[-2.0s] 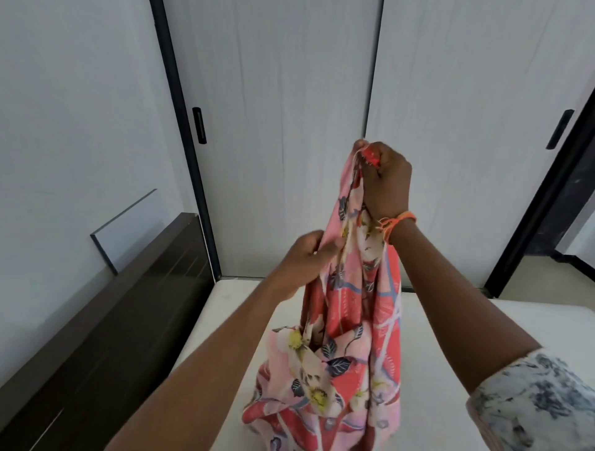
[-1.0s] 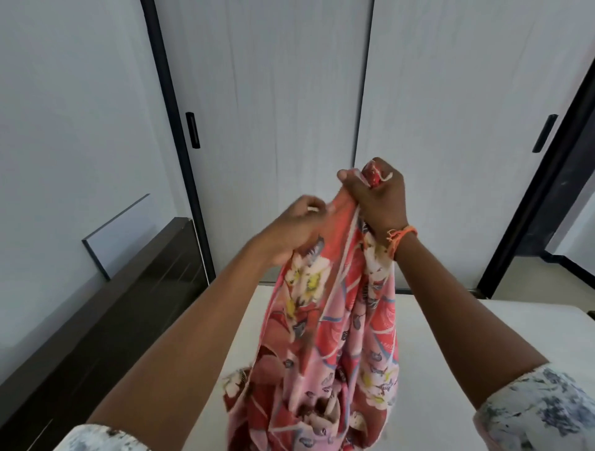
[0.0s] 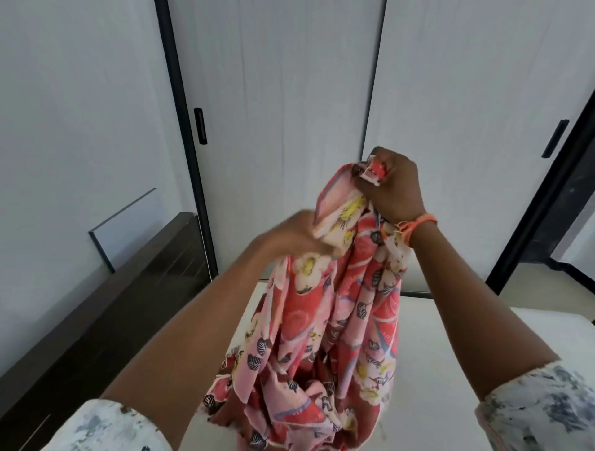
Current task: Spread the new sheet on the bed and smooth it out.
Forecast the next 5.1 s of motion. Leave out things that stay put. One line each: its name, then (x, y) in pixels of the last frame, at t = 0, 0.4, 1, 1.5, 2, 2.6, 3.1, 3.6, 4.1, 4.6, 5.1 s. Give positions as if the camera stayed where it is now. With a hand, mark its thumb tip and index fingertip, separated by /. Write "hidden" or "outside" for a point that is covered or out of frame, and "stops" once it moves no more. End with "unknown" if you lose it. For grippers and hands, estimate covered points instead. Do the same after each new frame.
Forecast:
pink floral bedsheet: (321, 325) (336, 305) (312, 332) (339, 311) (318, 335) (348, 316) (336, 309) (335, 305) (352, 291) (357, 254) (357, 277)
left hand: (336, 253)/(329, 235) (233, 251)/(230, 251) (314, 221)/(321, 215) (219, 233)/(214, 236) (313, 202)/(320, 207) (275, 268)/(264, 264) (260, 180)/(272, 182) (307, 233)/(291, 227) (249, 183)/(255, 177) (277, 163)/(246, 154) (280, 156)/(282, 162)
right hand: (358, 172)/(374, 176) (429, 175)/(432, 177) (324, 220)/(325, 214) (412, 188)/(408, 180) (323, 223)/(311, 210) (394, 199)/(399, 194) (384, 218)/(383, 189) (358, 187)/(365, 194) (381, 189)/(382, 180) (419, 148)/(428, 130) (433, 202)/(440, 180)

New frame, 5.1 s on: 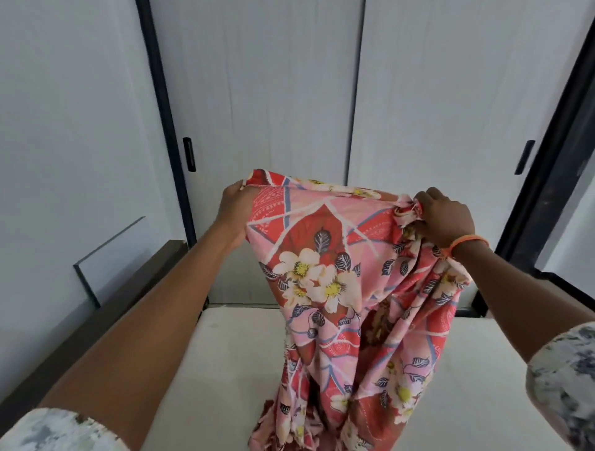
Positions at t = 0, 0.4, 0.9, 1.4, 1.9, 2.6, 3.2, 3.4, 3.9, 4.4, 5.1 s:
pink floral bedsheet: (349, 302) (384, 381) (502, 391) outside outside outside outside outside outside outside (542, 400)
left hand: (268, 187)/(270, 193) (388, 316)/(390, 276) (498, 298)/(494, 289) (571, 253)/(577, 237) outside outside outside outside (518, 314)/(521, 302) (514, 288)/(510, 290) (444, 282)/(440, 266)
right hand: (416, 225)/(421, 204) (451, 294)/(456, 285) outside outside outside outside outside outside outside outside outside

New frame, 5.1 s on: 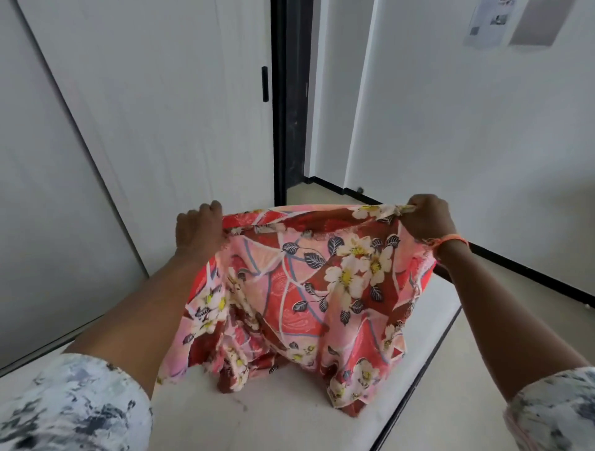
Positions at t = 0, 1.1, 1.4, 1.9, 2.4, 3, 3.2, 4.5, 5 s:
pink floral bedsheet: (307, 298) outside outside outside outside outside outside outside outside
left hand: (214, 234)/(204, 219) outside outside outside outside outside outside outside outside
right hand: (397, 213)/(403, 221) outside outside outside outside outside outside outside unknown

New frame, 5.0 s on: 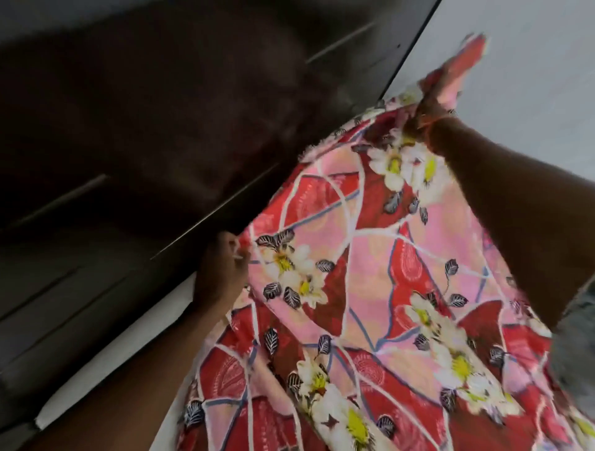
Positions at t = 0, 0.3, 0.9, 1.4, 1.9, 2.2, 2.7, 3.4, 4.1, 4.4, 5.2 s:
pink floral bedsheet: (372, 288) (371, 314) (370, 373) (267, 401) (247, 382) (269, 388) (264, 424) outside outside outside outside
white mattress: (121, 363) (121, 363) (121, 363) (121, 363) (197, 271) (208, 278) (237, 318) (264, 286) stops

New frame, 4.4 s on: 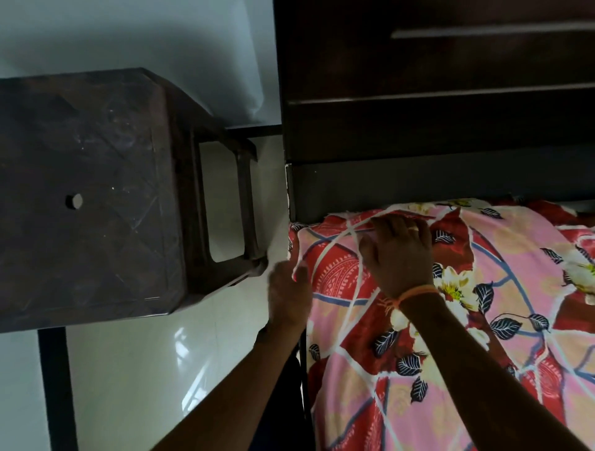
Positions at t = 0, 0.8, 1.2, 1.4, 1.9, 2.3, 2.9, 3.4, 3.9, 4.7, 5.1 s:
pink floral bedsheet: (456, 316) (423, 322) (418, 326) (418, 324) (427, 325) (407, 335) (513, 357) (471, 356) stops
left hand: (308, 261)/(308, 265) (277, 258)/(284, 266) (309, 244)/(316, 246) (310, 232)/(328, 241) (324, 221)/(334, 239) (319, 214)/(321, 228) (381, 298)/(374, 257) outside/(395, 420) outside unknown
right hand: (365, 234)/(378, 227) (330, 197)/(333, 190) (325, 201)/(327, 193) (313, 221)/(326, 234) (342, 232)/(357, 222) (322, 220)/(331, 223) (392, 289)/(414, 262) outside outside unknown

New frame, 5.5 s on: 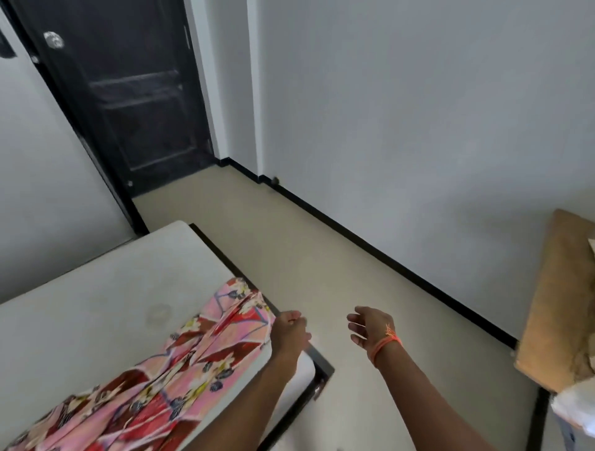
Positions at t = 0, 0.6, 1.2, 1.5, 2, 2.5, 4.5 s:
pink floral bedsheet: (167, 381) (167, 381) (167, 381) (167, 381) (167, 381) (167, 381) outside
left hand: (299, 323)/(301, 317) (296, 215)/(293, 214) (233, 172)/(233, 172) (186, 147)/(187, 147) (110, 137)/(112, 140) (1, 168)/(4, 171) outside
right hand: (357, 312)/(353, 311) (321, 195)/(319, 195) (253, 155)/(252, 156) (204, 138)/(204, 138) (110, 126)/(111, 128) outside outside

